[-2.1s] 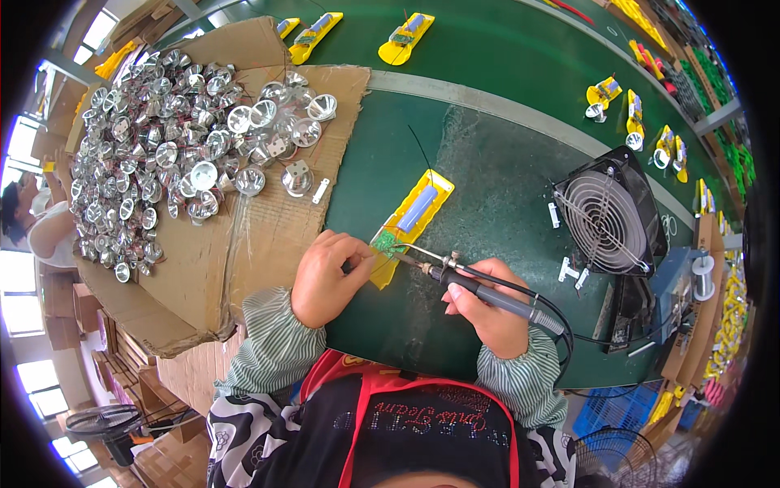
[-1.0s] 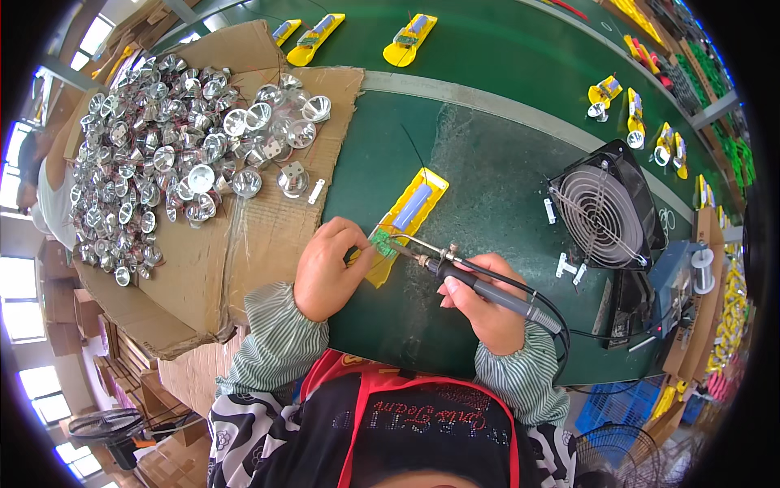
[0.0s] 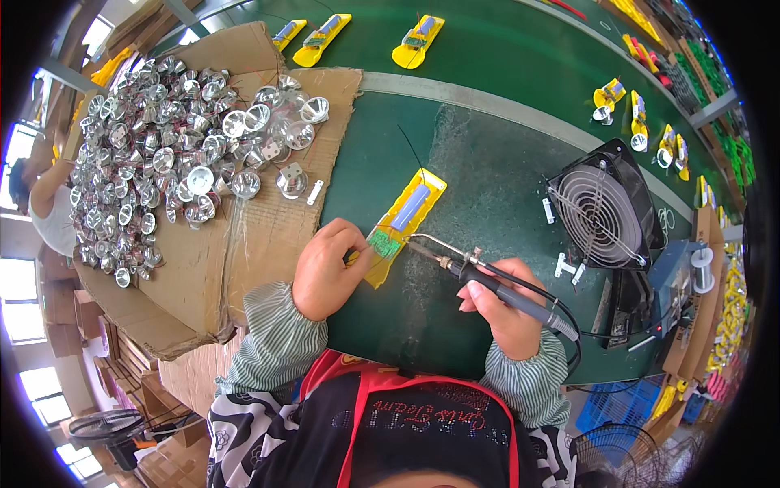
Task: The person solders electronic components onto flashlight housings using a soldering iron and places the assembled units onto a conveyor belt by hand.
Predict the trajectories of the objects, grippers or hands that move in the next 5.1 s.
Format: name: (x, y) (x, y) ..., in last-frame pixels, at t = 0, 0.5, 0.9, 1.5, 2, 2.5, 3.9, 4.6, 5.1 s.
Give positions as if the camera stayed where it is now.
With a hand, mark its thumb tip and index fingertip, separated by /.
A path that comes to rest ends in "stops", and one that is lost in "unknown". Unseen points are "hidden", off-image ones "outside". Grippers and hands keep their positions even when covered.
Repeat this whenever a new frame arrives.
soldering iron: (505, 294) (527, 298) (548, 288) (546, 282) (537, 288) (529, 304) (487, 295) (476, 290) (493, 299)
yellow flashlight housing: (402, 224) (434, 212) (568, 77) (592, 81) stops
yellow flashlight housing: (418, 40) (418, 40) (418, 40) (433, 41) (398, 211) (388, 223) (394, 224) stops
silver reflector with wires: (291, 181) (291, 181) (291, 181) (291, 181) (291, 181) (287, 198) hidden hidden hidden
left hand: (367, 254)/(359, 252) (387, 263)/(376, 230) (532, 108)/(517, 84) (431, 62)/(436, 28) (391, 249)/(403, 205) (294, 203)/(288, 183) (357, 255)/(349, 252) (360, 263)/(352, 261) (359, 262)/(353, 260)
right hand: (472, 289)/(478, 275) (501, 290)/(507, 277) (527, 277)/(532, 269) (526, 274)/(532, 265) (520, 284)/(526, 273) (505, 295)/(511, 284) (452, 292)/(457, 278) (440, 287)/(445, 275) (458, 295)/(464, 281)

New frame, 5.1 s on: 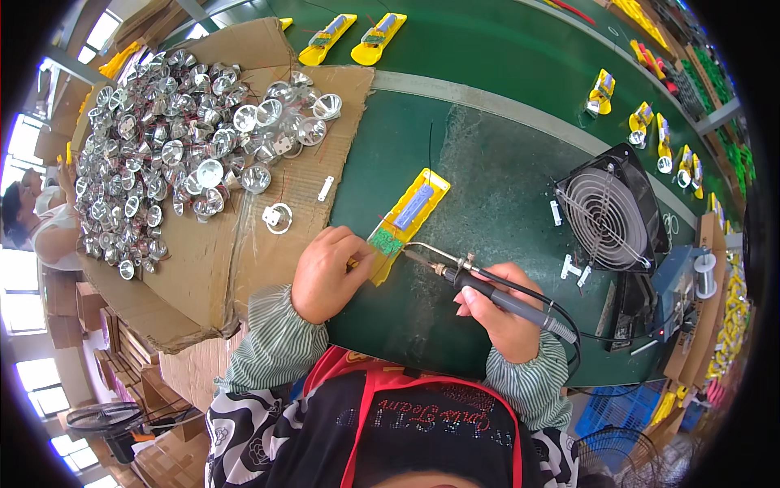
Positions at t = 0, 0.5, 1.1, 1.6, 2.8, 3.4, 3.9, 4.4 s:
soldering iron: (501, 299) (506, 298) (484, 288) (481, 285) (564, 294) (559, 293) (564, 293) (555, 310)
yellow flashlight housing: (406, 223) (402, 225) (406, 224) (406, 222) (535, 95) (606, 91) stops
yellow flashlight housing: (378, 38) (378, 38) (378, 38) (378, 38) (378, 38) (421, 22) (440, 141) (415, 234)
silver reflector with wires: hidden (341, 277) hidden hidden (512, 133) (598, 110) stops
left hand: (368, 260)/(362, 258) (343, 263)/(346, 258) (366, 252)/(360, 248) (367, 252)/(360, 250) (512, 116)/(497, 101) (431, 45)/(436, 10) (416, 178)/(427, 129) (295, 191)/(280, 185)
right hand: (467, 295)/(473, 280) (473, 293)/(479, 280) (448, 283)/(453, 269) (445, 281)/(448, 270) (539, 279)/(543, 270) (531, 278)/(537, 268) (542, 282)/(546, 270) (530, 295)/(536, 281)

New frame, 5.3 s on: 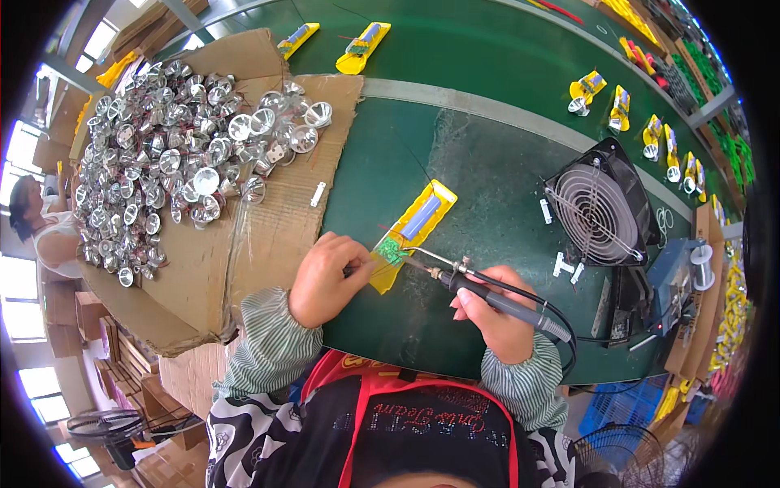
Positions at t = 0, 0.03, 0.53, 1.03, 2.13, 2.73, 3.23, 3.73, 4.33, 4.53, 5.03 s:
soldering iron: (496, 300) (495, 300) (488, 297) (504, 303) (482, 293) (505, 301) (537, 295) (551, 284) (554, 294) (555, 297) (539, 306)
yellow flashlight housing: (409, 233) (409, 234) (410, 232) (411, 233) (412, 231) (412, 232) (433, 208) (570, 66) (585, 86) stops
yellow flashlight housing: (362, 48) (362, 48) (362, 48) (362, 48) (362, 48) (362, 48) (362, 48) (362, 48) (412, 51) (427, 127) (391, 241)
left hand: (370, 267)/(362, 265) (370, 268)/(362, 265) (374, 268)/(367, 265) (374, 268)/(365, 265) (374, 260)/(368, 258) (375, 260)/(367, 258) (399, 257)/(382, 230) (539, 81)/(529, 56) (413, 76)/(413, 38) (416, 154)/(428, 105) (289, 143)/(280, 141)
right hand: (463, 295)/(469, 282) (461, 295)/(467, 283) (455, 295)/(460, 283) (472, 299)/(477, 285) (447, 290)/(452, 278) (474, 295)/(479, 282) (513, 288)/(518, 276) (532, 275)/(538, 268) unknown

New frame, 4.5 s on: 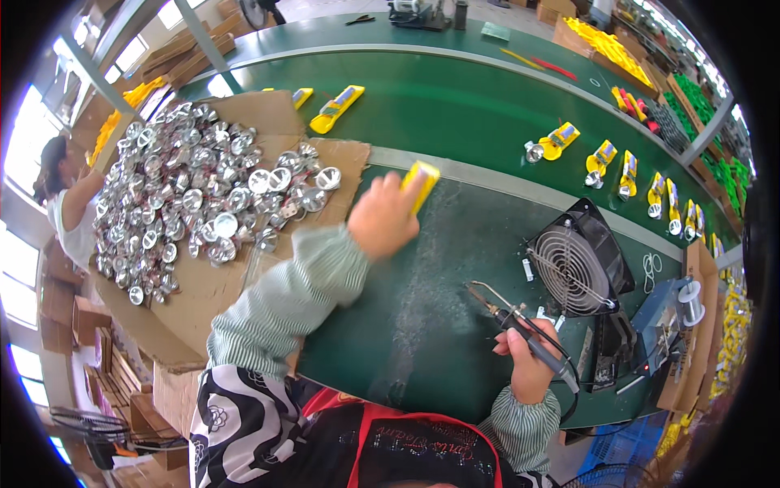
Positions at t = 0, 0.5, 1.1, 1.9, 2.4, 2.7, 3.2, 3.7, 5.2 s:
soldering iron: (531, 344) (514, 353) (508, 356) (456, 355) (455, 355) (468, 356) (473, 360) (472, 358) (471, 350)
yellow flashlight housing: (413, 193) (379, 296) (379, 296) (384, 295) (387, 294) (386, 294) (382, 296) (382, 296) hidden
silver reflector with wires: hidden (277, 201) (306, 208) hidden hidden hidden (332, 344) (333, 342) hidden
left hand: (404, 216)/(415, 172) (292, 202)/(284, 199) (298, 196)/(300, 190) (353, 325)/(350, 322) (353, 326)/(349, 323) (353, 326)/(349, 323) (338, 329)/(338, 310) (336, 312)/(335, 311) unknown
right hand: (510, 331)/(516, 324) (490, 342)/(498, 332) (480, 345)/(487, 335) (425, 352)/(430, 339) (425, 351)/(429, 340) (438, 353)/(443, 341) (442, 356)/(448, 345) (439, 354)/(446, 341) (440, 346)/(447, 334)

